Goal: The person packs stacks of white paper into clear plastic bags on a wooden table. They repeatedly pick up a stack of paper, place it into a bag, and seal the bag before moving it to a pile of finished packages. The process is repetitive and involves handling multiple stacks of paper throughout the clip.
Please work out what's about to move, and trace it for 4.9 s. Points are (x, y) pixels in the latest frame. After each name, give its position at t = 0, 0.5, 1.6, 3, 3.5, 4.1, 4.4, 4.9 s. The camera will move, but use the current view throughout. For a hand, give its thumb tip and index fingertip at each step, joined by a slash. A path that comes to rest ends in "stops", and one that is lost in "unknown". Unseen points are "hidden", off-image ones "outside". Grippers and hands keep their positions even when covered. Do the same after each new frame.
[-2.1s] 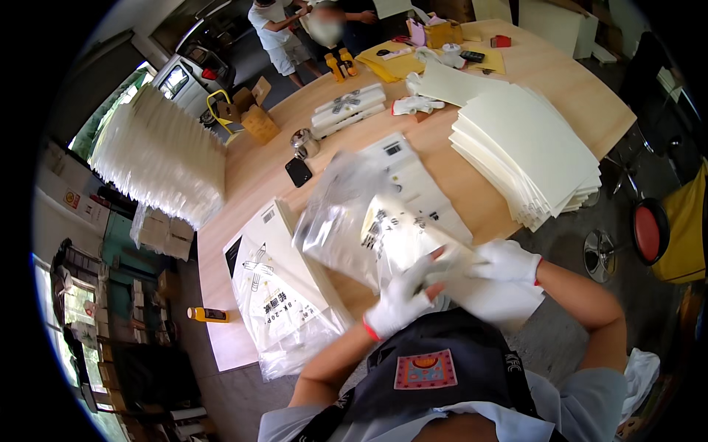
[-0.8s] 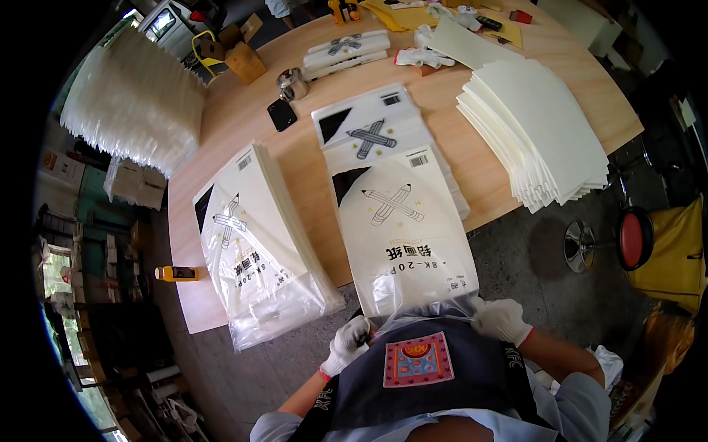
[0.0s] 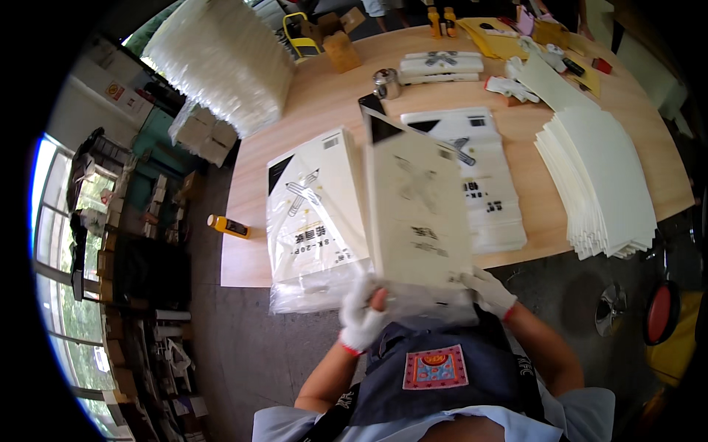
clear printed plastic bag: (418, 215) (321, 217) stops
stack of white paper: (418, 204) (319, 206) stops
clear printed plastic bag: (478, 182) (478, 182) (479, 191) (503, 184) (512, 203) (466, 178) (484, 191) (460, 220)
stack of white paper: (606, 175) (606, 175) (606, 175) (587, 210) (559, 226) (497, 243) (483, 209) (459, 237)
left hand: (381, 286)/(383, 290) (264, 290)/(273, 290) (460, 173)/(460, 171) (555, 202)/(560, 204) (536, 282)/(552, 243) (470, 286)/(485, 266) (522, 269)/(550, 264) (442, 285)/(447, 278)
right hand: (464, 273)/(453, 268) (365, 271)/(363, 263) (477, 199)/(471, 213) (559, 273)/(566, 266) (552, 251)/(553, 244) (521, 246)/(512, 246) (482, 229)/(486, 213) (512, 270)/(520, 269)

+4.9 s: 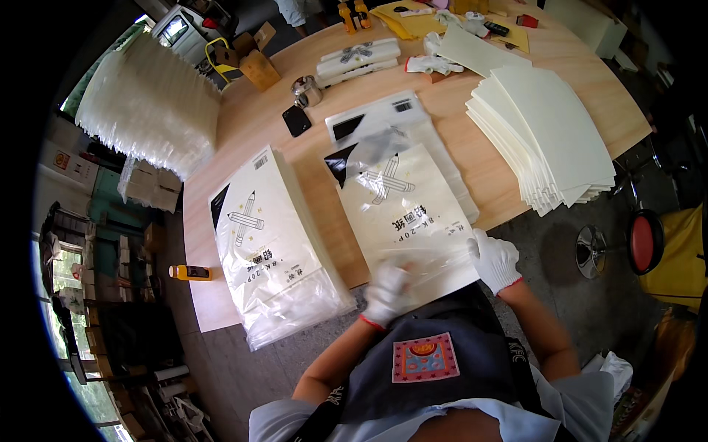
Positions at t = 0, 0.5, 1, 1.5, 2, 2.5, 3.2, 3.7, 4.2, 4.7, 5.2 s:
clear printed plastic bag: (404, 210) (415, 231) (414, 221) (242, 230) (264, 246) stops
stack of white paper: (409, 227) (415, 231) (412, 210) (240, 221) (260, 237) stops
clear printed plastic bag: (382, 124) (382, 124) (382, 124) (382, 124) (382, 124) (417, 174) (426, 174) (466, 161) (460, 178) (468, 190) (421, 189)
stack of white paper: (551, 130) (551, 130) (551, 130) (551, 130) (551, 130) (551, 130) (551, 130) (551, 130) (550, 136) (507, 196) (440, 206)
left hand: (404, 277)/(407, 270) (392, 325)/(384, 324) (381, 282)/(387, 284) (209, 314)/(210, 307) (363, 312)/(365, 312) (408, 211)/(411, 211) (409, 159)/(410, 155) (467, 210)/(478, 203) (509, 186)/(516, 175) (489, 232)/(500, 197) (423, 178)/(434, 137)
right hand: (471, 246)/(480, 242) (471, 312)/(482, 311) (487, 253)/(486, 253) (312, 252)/(315, 256) (400, 300)/(396, 292) (448, 278)/(445, 274) (447, 204)/(443, 222) (470, 219)/(471, 206) (548, 191)/(557, 189) (515, 225)/(521, 204) (493, 245)/(500, 237)

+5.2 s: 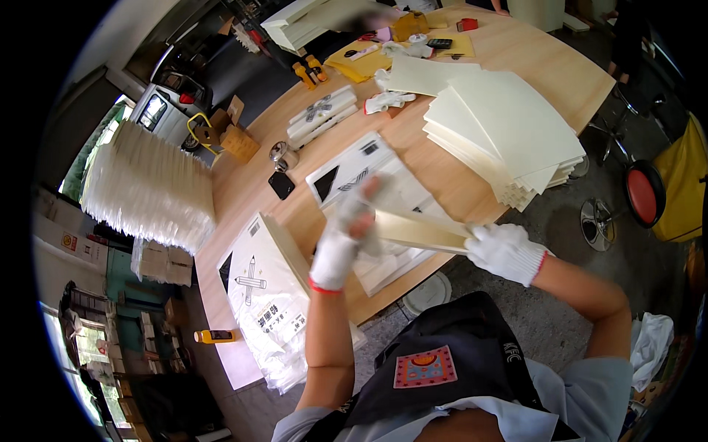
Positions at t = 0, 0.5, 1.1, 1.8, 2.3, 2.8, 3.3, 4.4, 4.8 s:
clear printed plastic bag: (371, 227) (378, 204) (382, 237) (396, 250) (334, 264) (267, 303) stops
stack of white paper: (420, 232) (411, 213) (399, 255) (397, 239) (335, 254) (263, 294) stops
clear printed plastic bag: (360, 179) (360, 179) (360, 179) (360, 179) (360, 179) (360, 179) (361, 217) (384, 199) (402, 182)
left hand: (377, 216)/(381, 177) (449, 255)/(469, 233) (385, 308)/(380, 309) (395, 350)/(388, 350) (345, 338)/(347, 337) (273, 369)/(279, 369) (402, 259)/(398, 256) (419, 216)/(427, 199) (430, 239)/(434, 226)
right hand: (472, 254)/(478, 244) (405, 235)/(406, 221) (462, 261)/(472, 261) (490, 304)/(498, 303) (415, 297)/(407, 299) (324, 324)/(324, 321) (450, 297)/(447, 294) (413, 218)/(414, 222) (440, 242)/(439, 230)

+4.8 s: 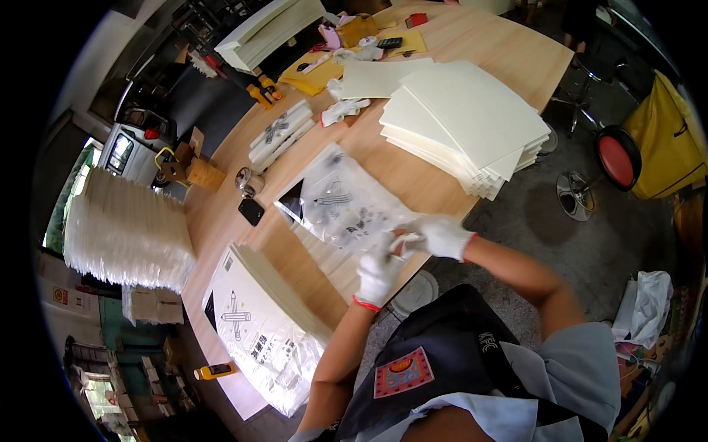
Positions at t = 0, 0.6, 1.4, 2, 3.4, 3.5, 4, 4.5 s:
clear printed plastic bag: (345, 208) (356, 222) (339, 248) (338, 229) (373, 265) (371, 265) (242, 344) (255, 334)
stack of white paper: (470, 116) (463, 133) (393, 224) (366, 229) (370, 254) (369, 254) (236, 335) (249, 328)
left hand: (400, 246)/(402, 232) (429, 195)/(435, 182) (298, 223)/(310, 196) (416, 259)/(422, 246) (375, 339)/(381, 336) (371, 325)/(374, 319) (252, 401)/(258, 399) (376, 361)/(377, 359)
right hand: (411, 246)/(409, 234) (467, 204)/(466, 197) (454, 253)/(458, 245) (365, 256)/(360, 243) (460, 261)/(460, 257) (442, 271)/(436, 268) (290, 333)/(295, 334) (416, 320)/(412, 315)

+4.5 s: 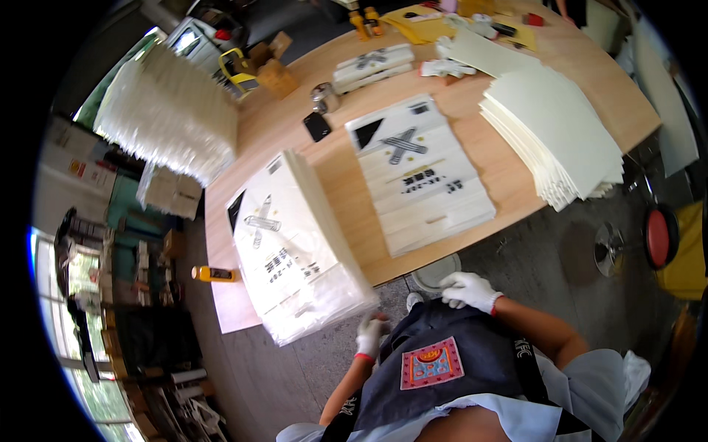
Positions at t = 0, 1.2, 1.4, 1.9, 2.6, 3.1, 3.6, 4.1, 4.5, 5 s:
clear printed plastic bag: (420, 173) (455, 163) (430, 153) (464, 159) (448, 162) (454, 183) (433, 177) (454, 150) (453, 186) (457, 224)
stack of white paper: (559, 130) (559, 130) (559, 130) (559, 130) (546, 165) (533, 185) (479, 220) (452, 169) (457, 211) (456, 221)
left hand: (383, 318)/(384, 316) (419, 130)/(419, 115) (453, 159)/(465, 144) (485, 213)/(494, 201) (511, 177)/(511, 176) (509, 224)/(513, 193) (482, 242)/(488, 211) (485, 216)/(498, 203) (454, 254)/(455, 245) (417, 313)/(411, 315)
right hand: (446, 292)/(443, 287) (473, 204)/(481, 207) (466, 190)/(469, 199) (474, 210)/(472, 200) (547, 239)/(552, 214) (541, 213)/(543, 203) (508, 220)/(508, 220) (453, 217)/(451, 207) (499, 221)/(504, 218) (514, 300)/(520, 298)

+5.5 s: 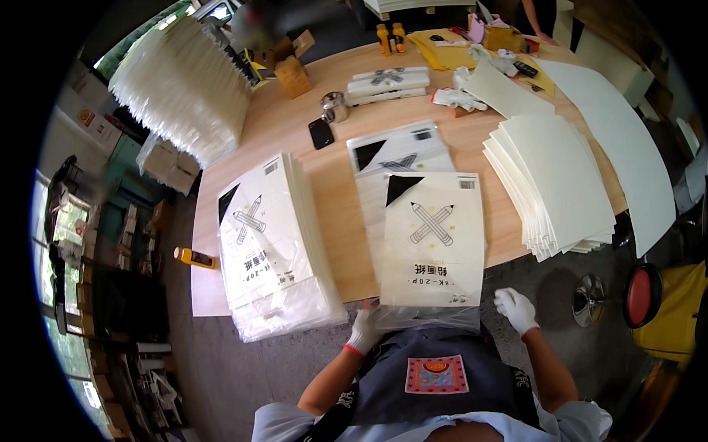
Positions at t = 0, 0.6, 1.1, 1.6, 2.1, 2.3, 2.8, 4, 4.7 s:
clear printed plastic bag: (431, 251) (250, 235) (271, 251) stops
stack of white paper: (433, 240) (248, 225) (267, 241) stops
clear printed plastic bag: (398, 157) (398, 157) (398, 157) (416, 202) (412, 205) (425, 205) (464, 212) (455, 222) (467, 187)
stack of white paper: (559, 179) (559, 179) (559, 179) (559, 179) (559, 179) (559, 179) (559, 179) (526, 235) (468, 224)
left hand: (387, 311)/(387, 306) (207, 303)/(212, 301) (338, 327)/(340, 330) (427, 243)/(423, 241) (409, 181)/(410, 179) (417, 181)/(422, 169) (483, 271)/(495, 262) (496, 267)/(501, 233) (467, 282)/(483, 276)
right hand: (497, 297)/(495, 300) (303, 261)/(307, 268) (378, 320)/(374, 314) (447, 302)/(443, 296) (442, 225)/(439, 236) (455, 234)/(455, 253) (466, 269)/(469, 264) (524, 265)/(525, 260) (476, 225)/(471, 225)

